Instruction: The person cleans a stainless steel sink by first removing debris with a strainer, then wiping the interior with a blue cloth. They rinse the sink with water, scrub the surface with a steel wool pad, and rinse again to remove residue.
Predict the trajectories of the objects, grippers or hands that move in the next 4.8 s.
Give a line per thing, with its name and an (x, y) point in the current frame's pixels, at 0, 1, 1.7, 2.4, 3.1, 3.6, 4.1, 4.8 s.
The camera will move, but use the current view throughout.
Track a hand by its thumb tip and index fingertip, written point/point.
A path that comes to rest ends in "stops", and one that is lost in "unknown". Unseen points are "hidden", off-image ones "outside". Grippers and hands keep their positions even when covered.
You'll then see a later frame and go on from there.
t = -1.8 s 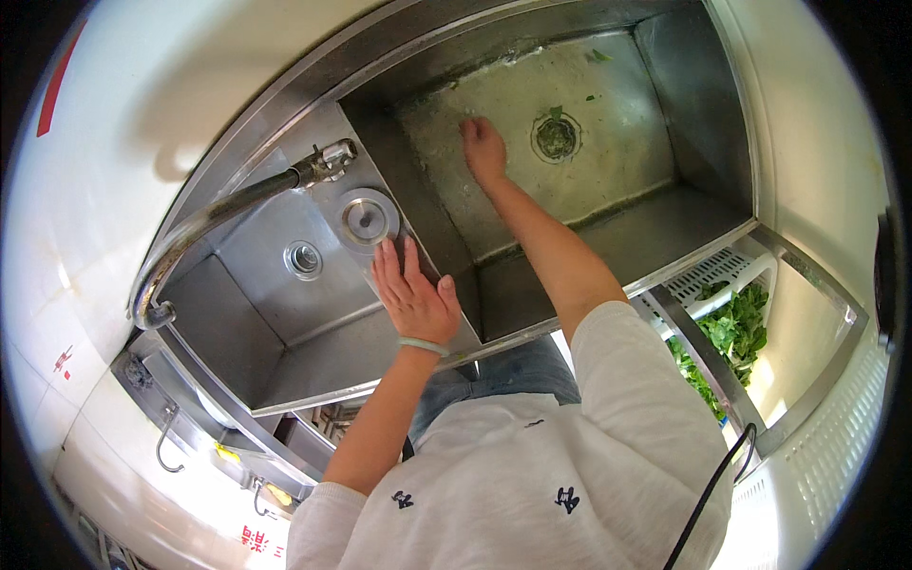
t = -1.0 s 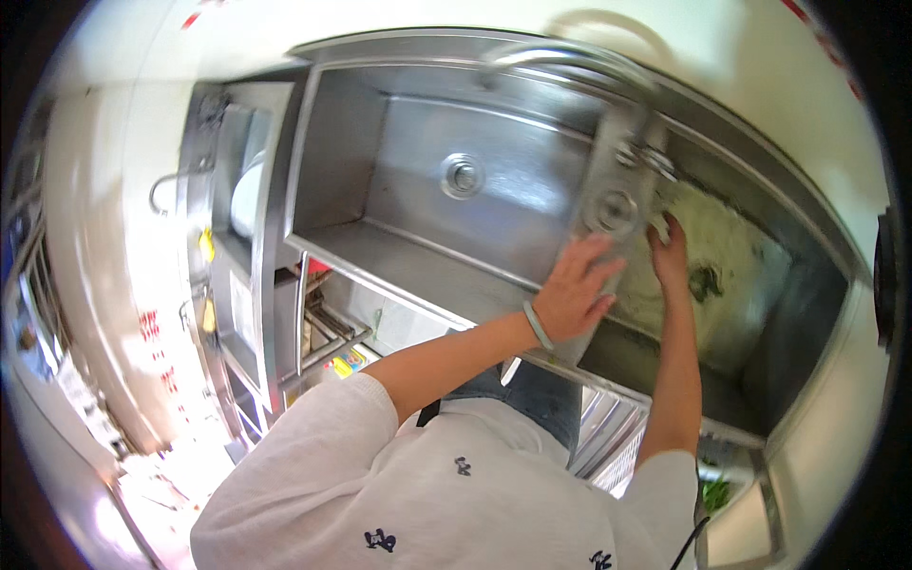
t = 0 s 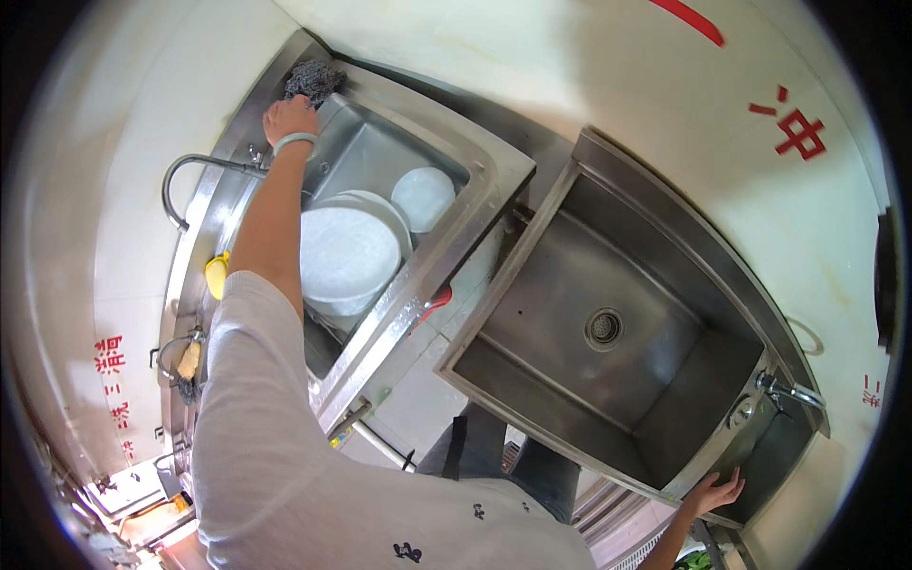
steel wool scrubber: (322, 78) (323, 52) (603, 224) (659, 400) (750, 441) (728, 374) (762, 360) (726, 346)
steel wool scrubber: (304, 88) (297, 48) (514, 150) (590, 283) (576, 331) (569, 353) stops
left hand: (309, 109)/(305, 103) (293, 55)/(280, 48) (505, 159)/(495, 141) (554, 275)/(562, 249) (618, 367)/(618, 344) (699, 420)/(685, 403) (700, 424)/(687, 408) (701, 426)/(688, 410)
right hand: (721, 474)/(738, 470) (688, 421)/(708, 405) (605, 224)/(614, 220) (664, 398)/(677, 394) (768, 439)/(762, 423) (726, 368)/(732, 361) (749, 359)/(760, 354) (716, 349)/(720, 341)

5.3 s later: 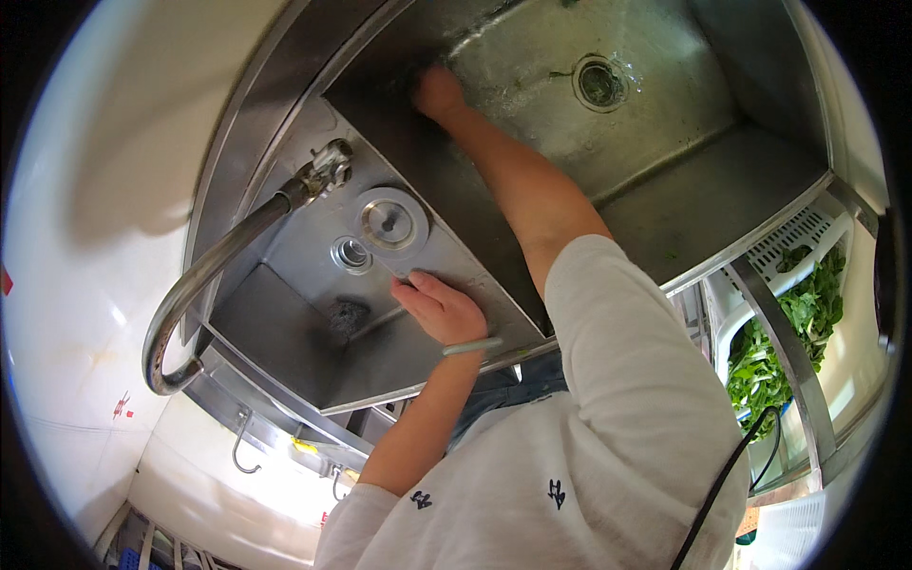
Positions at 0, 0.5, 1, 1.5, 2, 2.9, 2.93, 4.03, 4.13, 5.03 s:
steel wool scrubber: (419, 85) (404, 87) (392, 99) (365, 102) (389, 104) (431, 2) (378, 46) outside outside outside
right hand: (413, 95)/(420, 87) (413, 92)/(400, 80) (386, 104)/(384, 92) (379, 109)/(361, 92) (392, 113)/(379, 87) (447, 14)/(434, 3) (425, 33)/(412, 23) outside (608, 15)/outside unknown

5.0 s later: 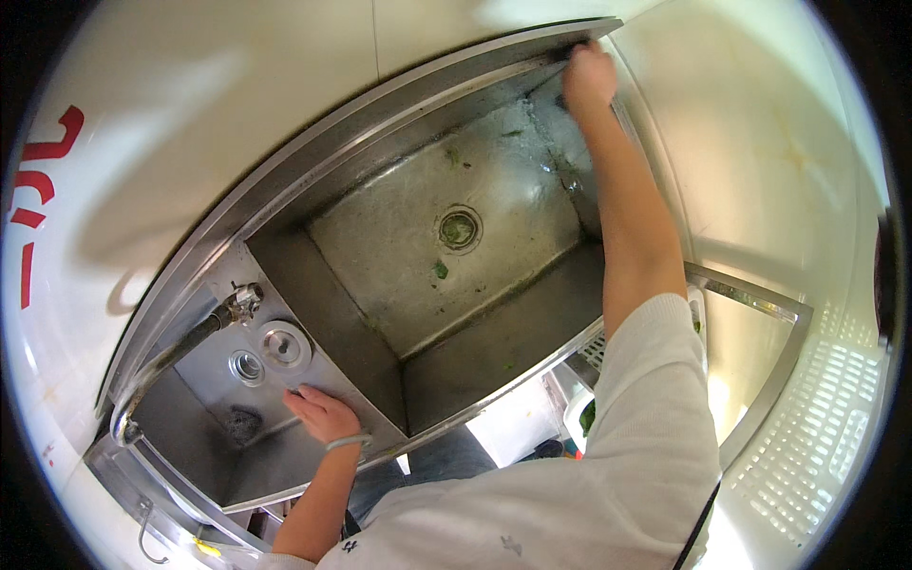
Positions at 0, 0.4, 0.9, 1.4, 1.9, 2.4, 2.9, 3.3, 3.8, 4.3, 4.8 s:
steel wool scrubber: (567, 74) (570, 88) (579, 99) (577, 97) (579, 97) (579, 100) (556, 109) (561, 95) (527, 104) (406, 222) (325, 321)
left hand: (302, 388)/(285, 387) (301, 389)/(286, 386) (309, 536)/(306, 532) (330, 527)/(330, 524) (332, 526)/(333, 524) (335, 529)/(337, 526) (331, 530)/(334, 528) (320, 535)/(323, 532) (279, 520)/(279, 512) (170, 502)/(134, 485) (176, 459)/(171, 454)
right hand: (582, 62)/(582, 57) (583, 64)/(581, 59) (590, 72)/(590, 64) (589, 70)/(590, 58) (589, 69)/(590, 57) (588, 72)/(591, 57) (573, 76)/(567, 62) (576, 55)/(584, 56) (559, 65)/(569, 61) (409, 215)/(402, 188) (275, 302)/(258, 267)

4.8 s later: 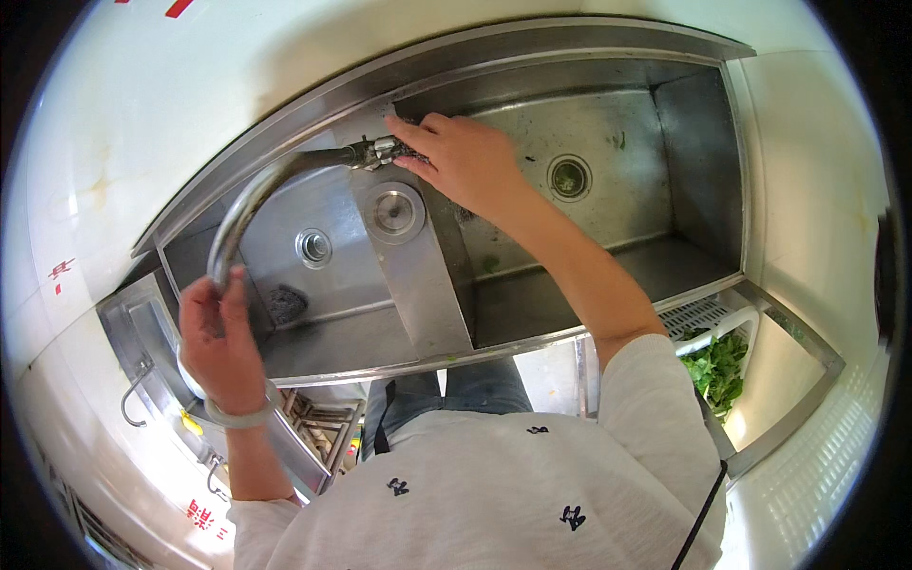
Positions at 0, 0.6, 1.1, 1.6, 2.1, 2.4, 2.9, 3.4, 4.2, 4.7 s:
steel wool scrubber: (453, 197) (481, 164) (503, 140) (416, 99) (376, 111) (465, 81) (677, 67) (709, 60) (719, 70) (718, 251)
curved metal faucet spout: (264, 182) (348, 102) (378, 120) stops
left hand: (233, 284)/(228, 278) (533, 139)/(469, 97) (346, 224)/(363, 223) (340, 230)/(363, 223) (337, 228)/(363, 220) (342, 229)/(365, 217) (332, 234)/(352, 227) (324, 232)/(342, 222) (327, 226)/(346, 225) (339, 221)/(359, 222)
right hand: (409, 163)/(404, 126) (415, 153)/(407, 111) (510, 117)/(486, 107) (439, 116)/(412, 105) (412, 126)/(380, 113) (494, 109)/(474, 91) (663, 79)/(665, 65) (702, 73)/(706, 66) (715, 92)/(723, 90) (723, 261)/(739, 266)

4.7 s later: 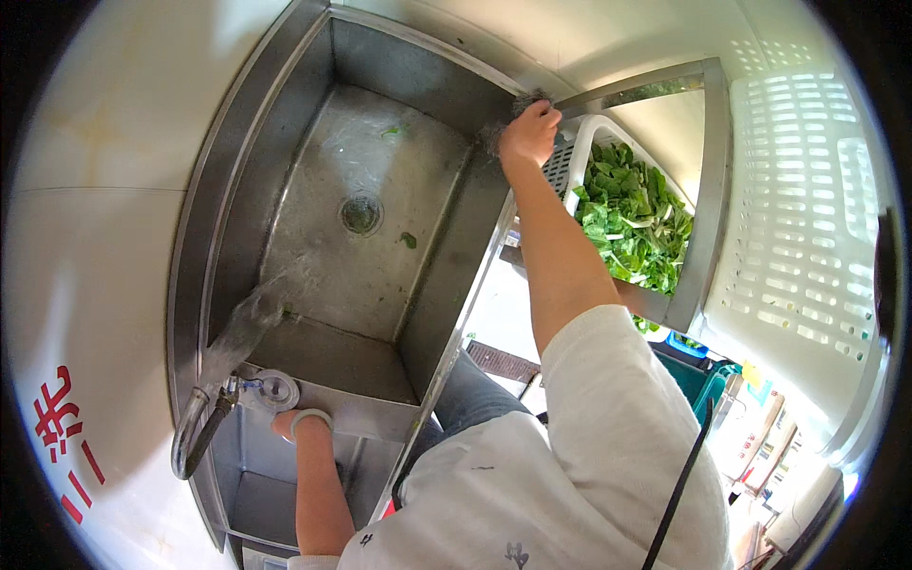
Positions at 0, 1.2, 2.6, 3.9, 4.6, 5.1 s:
steel wool scrubber: (516, 117) (528, 116) (516, 157) (459, 114) (338, 17) (263, 141)
right hand: (529, 118)/(546, 104) (525, 128)/(548, 112) (529, 134)/(541, 125) (476, 90)/(494, 85) (350, 11)/outside (261, 174)/(252, 152)

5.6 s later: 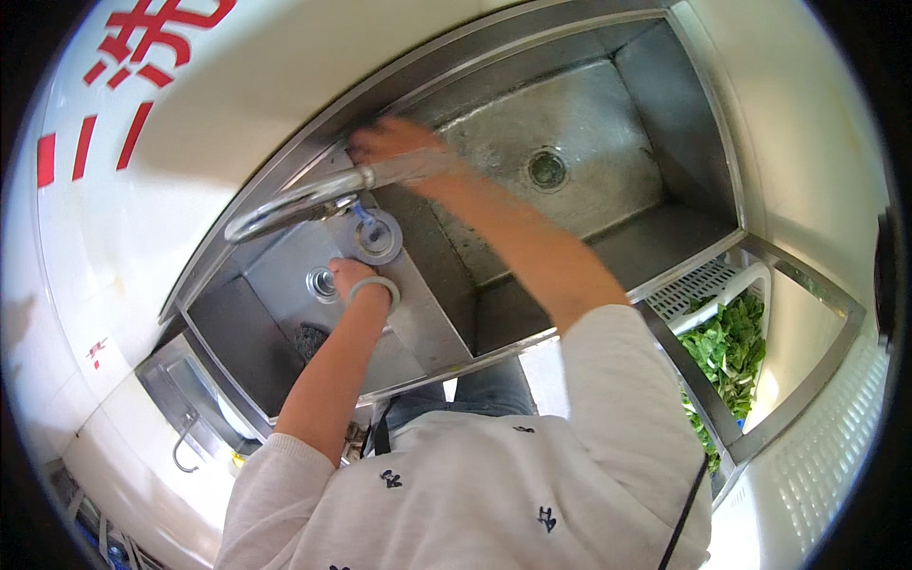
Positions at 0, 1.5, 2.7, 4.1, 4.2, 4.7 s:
steel wool scrubber: (359, 147) (328, 209) (347, 237) (339, 209) (338, 209) (349, 226)
round metal drain cover: (375, 237) hidden (325, 270) (329, 294) stops
left hand: (329, 269)/(352, 268) (353, 243)/(370, 225) (340, 256)/(316, 259) (274, 224)/(317, 196) stops
right hand: (386, 160)/(363, 145) (340, 205)/(320, 176) (358, 254)/(334, 228) (349, 237)/(337, 217) (345, 230)/(333, 208) (366, 241)/(343, 223)

